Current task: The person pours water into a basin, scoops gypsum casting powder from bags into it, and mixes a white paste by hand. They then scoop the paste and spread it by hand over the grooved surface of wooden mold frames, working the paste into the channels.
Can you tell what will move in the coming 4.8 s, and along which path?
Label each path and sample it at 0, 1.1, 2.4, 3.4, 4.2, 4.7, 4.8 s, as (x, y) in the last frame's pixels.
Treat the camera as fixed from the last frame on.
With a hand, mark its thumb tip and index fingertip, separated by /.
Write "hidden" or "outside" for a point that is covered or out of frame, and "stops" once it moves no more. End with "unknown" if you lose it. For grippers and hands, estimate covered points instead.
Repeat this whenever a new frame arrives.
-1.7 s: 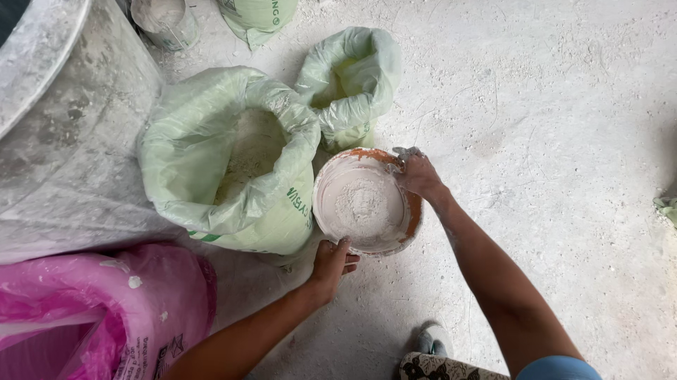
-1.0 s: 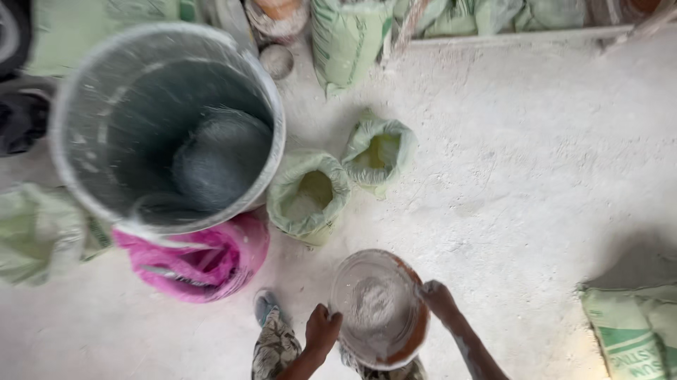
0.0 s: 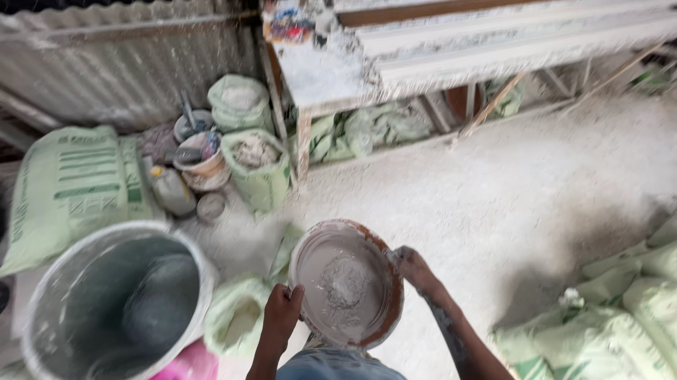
orange plaster-coated basin: (346, 284) (326, 108) (316, 95) (315, 81) (321, 109) (315, 80) (315, 80)
left hand: (302, 287)/(294, 300) (297, 113)/(296, 126) (259, 95)/(261, 104) (277, 76)/(264, 77) (270, 127)/(267, 138) (264, 113)/(265, 120) (274, 107)/(273, 116)
right hand: (393, 255)/(391, 260) (348, 69)/(350, 76) (316, 101)/(315, 99) (328, 71)/(329, 65) (329, 71)/(329, 66) (328, 74)/(326, 67) (327, 73)/(323, 68)

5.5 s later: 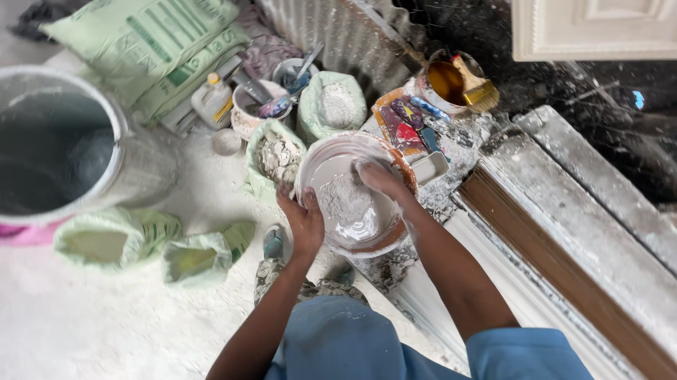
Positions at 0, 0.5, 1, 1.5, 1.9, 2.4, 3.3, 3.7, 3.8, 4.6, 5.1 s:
right hand: (355, 161)/(352, 174) (349, 159)/(347, 171) (352, 212)/(355, 206) (337, 168)/(336, 172) (338, 171)/(335, 175) (336, 222)/(341, 213) (345, 195)/(345, 186) (340, 209)/(350, 207) (338, 213)/(343, 211) (339, 209)/(343, 208) (351, 193)/(355, 189)

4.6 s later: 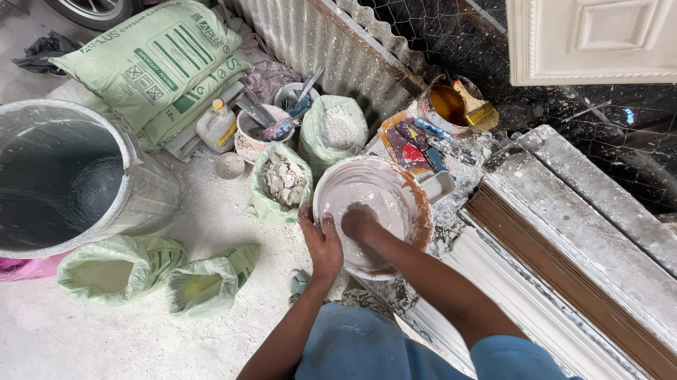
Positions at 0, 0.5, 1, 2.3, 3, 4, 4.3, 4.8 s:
left hand: (327, 214)/(305, 203) (326, 216)/(305, 204) (326, 216)/(305, 204) (329, 218)/(307, 204) (329, 217)/(307, 204) (323, 210)/(300, 200) (316, 208)/(293, 199) (310, 210)/(288, 200)
right hand: (346, 227)/(349, 225) (357, 210)/(361, 207) (340, 225)/(340, 219) (351, 222)/(351, 219) (348, 211)/(351, 200) (369, 227)/(371, 223) (358, 224)/(358, 220) (345, 221)/(348, 220)

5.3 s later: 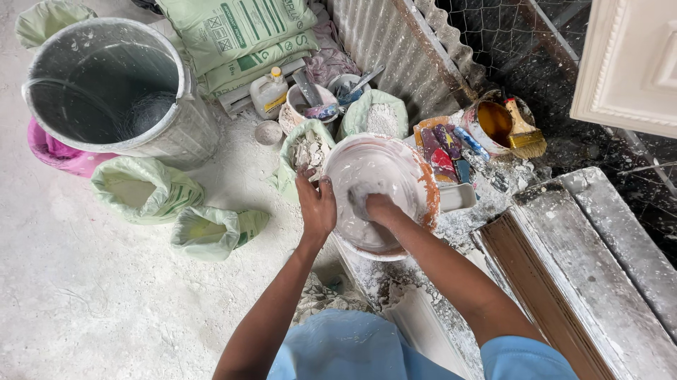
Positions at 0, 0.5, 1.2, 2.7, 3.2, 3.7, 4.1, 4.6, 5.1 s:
left hand: (325, 178)/(306, 163) (326, 178)/(307, 163) (327, 179)/(308, 165) (327, 182)/(309, 167) (328, 182)/(311, 168) (329, 182)/(311, 166) (329, 182)/(313, 167) (330, 184)/(313, 168) (333, 189)/(319, 174)
right hand: (355, 205)/(359, 199) (364, 223)/(370, 220) (357, 217)/(358, 211) (356, 228)/(365, 229) (373, 214)/(383, 211) (353, 223)/(366, 218) (362, 217)/(370, 208) (367, 232)/(371, 229) (351, 208)/(361, 202)

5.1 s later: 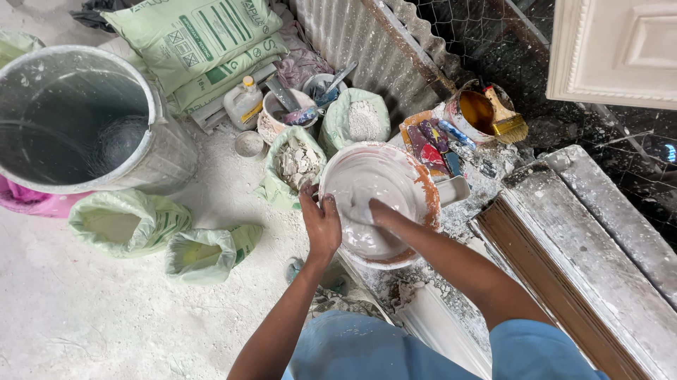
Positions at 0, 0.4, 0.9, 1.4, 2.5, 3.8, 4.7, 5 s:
left hand: (327, 197)/(311, 183) (332, 200)/(313, 184) (338, 202)/(317, 185) (346, 203)/(316, 185) (345, 203)/(316, 184) stops
right hand: (345, 210)/(353, 202) (363, 247)/(365, 240) (363, 232)/(360, 223) (375, 244)/(378, 237) (358, 228)/(357, 232) (364, 213)/(364, 210) (366, 220)/(367, 211) (372, 254)/(374, 249)

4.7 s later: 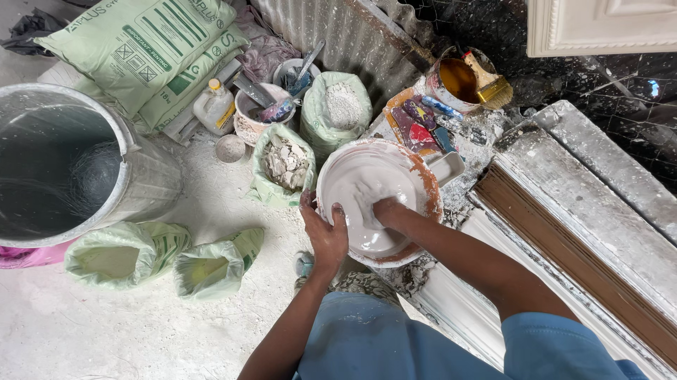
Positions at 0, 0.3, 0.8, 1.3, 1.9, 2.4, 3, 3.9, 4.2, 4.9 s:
right hand: (363, 207)/(362, 197) (374, 237)/(375, 232) (349, 206)/(358, 207) (362, 229)/(361, 222) (384, 245)/(382, 237) (356, 228)/(356, 222) (359, 231)/(358, 223) (383, 218)/(384, 208) (358, 235)/(373, 243) (363, 207)/(368, 204)

